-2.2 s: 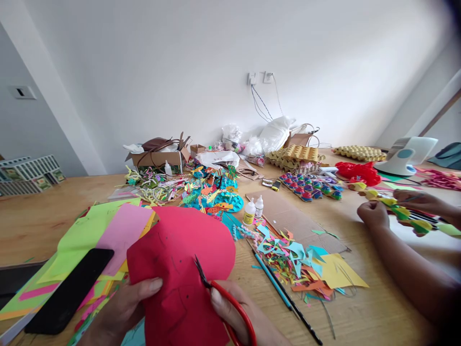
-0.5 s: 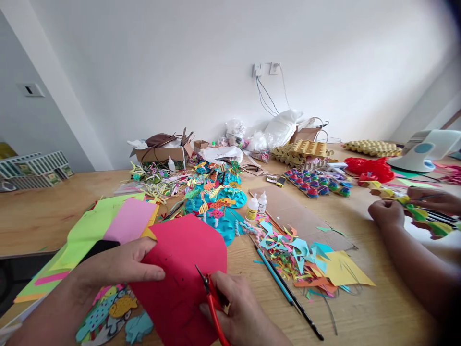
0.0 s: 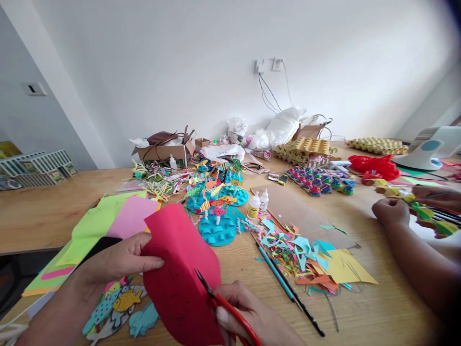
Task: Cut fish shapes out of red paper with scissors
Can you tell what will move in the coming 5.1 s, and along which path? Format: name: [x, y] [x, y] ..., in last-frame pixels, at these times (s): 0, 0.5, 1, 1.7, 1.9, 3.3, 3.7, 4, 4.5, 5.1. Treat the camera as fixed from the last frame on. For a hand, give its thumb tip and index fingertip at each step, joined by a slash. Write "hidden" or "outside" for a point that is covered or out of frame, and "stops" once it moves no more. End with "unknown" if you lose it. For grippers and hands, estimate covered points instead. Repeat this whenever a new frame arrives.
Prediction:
red-handled scissors: [225, 307] [225, 306] [226, 307] [225, 303] [223, 303] [223, 297] [224, 301] [228, 294] [227, 287] [226, 294]
large red paper sheet: [182, 269] [184, 264] [184, 262] [192, 266] [190, 265] [192, 265] [195, 269] [199, 268] [196, 260] [181, 278]
left hand: [166, 264]/[173, 258] [169, 265]/[179, 259] [169, 266]/[174, 261] [176, 271]/[182, 265] [177, 275]/[188, 272] [177, 283]/[186, 291] [178, 287]/[202, 289] [183, 276]/[193, 272] [182, 261]/[186, 254] [180, 265]/[182, 268]
right hand: [216, 313]/[228, 335] [210, 303]/[223, 325] [213, 305]/[224, 327] [209, 298]/[226, 316] [208, 299]/[226, 316] [208, 301]/[227, 312] [207, 301]/[227, 308] [208, 293]/[234, 303] [217, 280]/[219, 301] [214, 292]/[222, 302]

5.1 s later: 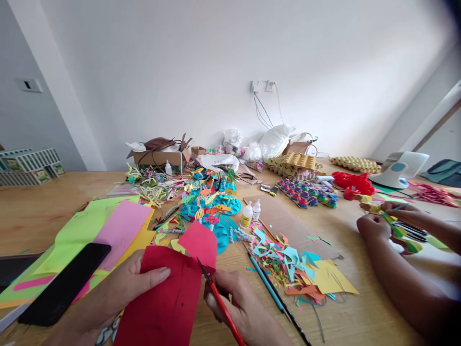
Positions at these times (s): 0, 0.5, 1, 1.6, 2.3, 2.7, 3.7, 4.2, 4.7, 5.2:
red-handled scissors: [220, 301] [219, 299] [214, 294] [216, 294] [224, 292] [232, 292] [250, 292] [291, 289] [233, 274] [235, 273]
large red paper sheet: [176, 284] [172, 284] [171, 282] [182, 286] [198, 301] [202, 300] [207, 299] [209, 298] [156, 259] [185, 268]
red paper strip with fish outlines: hidden hidden hidden hidden hidden hidden [225, 319] [265, 320] [221, 321] [221, 316]
left hand: [176, 270]/[177, 274] [171, 265]/[177, 265] [172, 265]/[179, 263] [181, 273]/[191, 267] [193, 295]/[206, 286] [198, 286]/[208, 278] unknown
right hand: [208, 299]/[215, 309] [203, 295]/[219, 302] [200, 289]/[218, 300] [201, 286]/[218, 304] [211, 301]/[215, 300] [225, 302]/[214, 293] [242, 307]/[226, 273] [273, 299]/[262, 277] [230, 284]/[234, 281] [234, 277]/[221, 273]

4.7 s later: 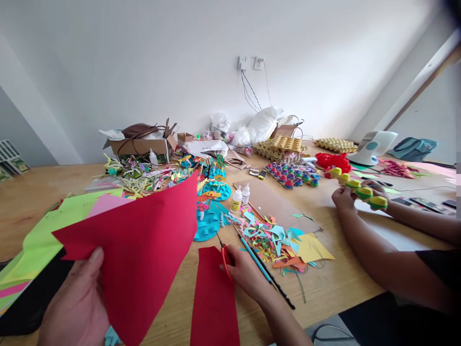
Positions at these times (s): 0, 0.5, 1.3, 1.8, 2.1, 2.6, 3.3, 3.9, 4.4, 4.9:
red-handled scissors: [224, 257] [225, 257] [321, 257] [318, 248] [328, 247] [250, 275] [237, 270] [230, 262] [244, 256] [241, 259]
large red paper sheet: [144, 252] [175, 257] [263, 233] [279, 238] [270, 242] stops
red paper strip with fish outlines: [215, 300] [214, 298] [214, 298] [214, 298] [214, 298] [214, 298] [214, 298] [207, 299] [206, 270] [200, 247]
left hand: [106, 251]/[104, 228] [151, 249]/[165, 238] [216, 244]/[215, 239] [219, 250]/[221, 244] [191, 263]/[189, 253] [180, 291]/[182, 275] [184, 278]/[184, 264] [202, 269]/[208, 255] [197, 252]/[198, 251] [180, 238]/[176, 223]
right hand: [222, 266]/[226, 264] [224, 261]/[213, 258] [297, 248]/[300, 248] [302, 242]/[307, 245] [319, 246]/[325, 254] [237, 277]/[242, 278] [227, 275]/[231, 274] [221, 269]/[224, 263] [229, 258]/[233, 257] [227, 261]/[232, 260]

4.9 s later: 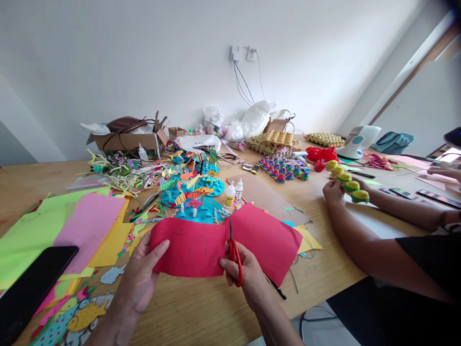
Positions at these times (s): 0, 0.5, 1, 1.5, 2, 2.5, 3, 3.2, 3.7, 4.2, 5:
red-handled scissors: [234, 256] [241, 240] [215, 296] [201, 292] [201, 289] [204, 288] [205, 288] [205, 287] [203, 291] [204, 295] [211, 300]
red paper strip with fish outlines: [191, 247] [192, 241] [166, 226] [176, 226] [177, 228] [174, 235] [177, 238] [180, 238] [176, 243] [172, 249] [182, 257]
left hand: [171, 238]/[166, 222] [168, 252]/[172, 240] [168, 231]/[165, 208] [176, 230]/[171, 208] [179, 232]/[176, 217] [183, 241]/[179, 243] [184, 243]/[181, 243] [185, 244]/[182, 242] [185, 248]/[186, 241] [182, 247]/[185, 242] [180, 252]/[183, 244]
right hand: [220, 258]/[225, 257] [224, 242]/[230, 239] [206, 291]/[207, 313] [186, 277]/[193, 301] [189, 274]/[196, 298] [191, 272]/[190, 299] [192, 274]/[191, 299] [195, 274]/[192, 299] [188, 280]/[196, 304] [189, 283]/[204, 305] [199, 293]/[194, 322]

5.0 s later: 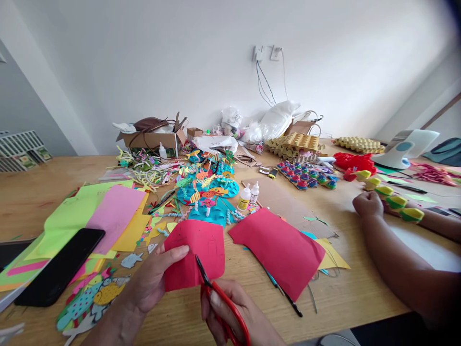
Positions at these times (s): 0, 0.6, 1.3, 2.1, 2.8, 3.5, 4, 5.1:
red-handled scissors: [222, 301] [222, 302] [222, 306] [225, 310] [220, 305] [218, 304] [216, 304] [214, 303]
red paper strip with fish outlines: [196, 253] [198, 253] [195, 255] [200, 256] [197, 256] [210, 257] [205, 256] [206, 264]
left hand: [194, 248]/[197, 240] [196, 250]/[199, 239] [196, 251]/[199, 241] [196, 253]/[203, 240] [195, 253]/[200, 244] [196, 258]/[204, 239] [196, 257]/[205, 244] [202, 271]/[212, 261]
right hand: [210, 291]/[203, 319] [210, 286]/[202, 319] [211, 295]/[205, 328] [212, 292]/[206, 328] [204, 291]/[205, 321] [203, 288]/[200, 318] [202, 287]/[202, 317] [202, 285]/[204, 316]

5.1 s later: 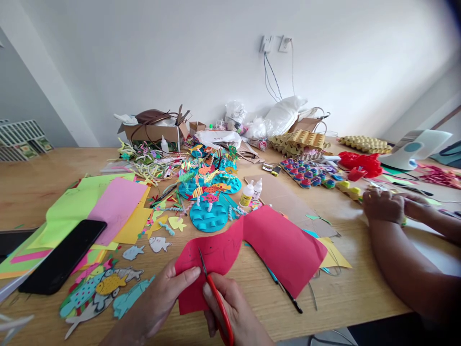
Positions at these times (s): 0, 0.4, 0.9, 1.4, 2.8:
red-handled scissors: [217, 298] [215, 300] [211, 296] [240, 275] [270, 264]
red paper strip with fish outlines: [209, 259] [209, 266] [213, 273] [218, 266] [230, 263]
small red paper piece: hidden hidden hidden [187, 281] [187, 271]
left hand: [205, 266]/[215, 257] [205, 276]/[213, 272] [208, 283]/[214, 289] [200, 270]/[205, 266] [193, 257]/[197, 239]
right hand: [205, 280]/[206, 310] [201, 284]/[205, 311] [199, 280]/[201, 305] [225, 268]/[234, 274] [250, 268]/[252, 260]

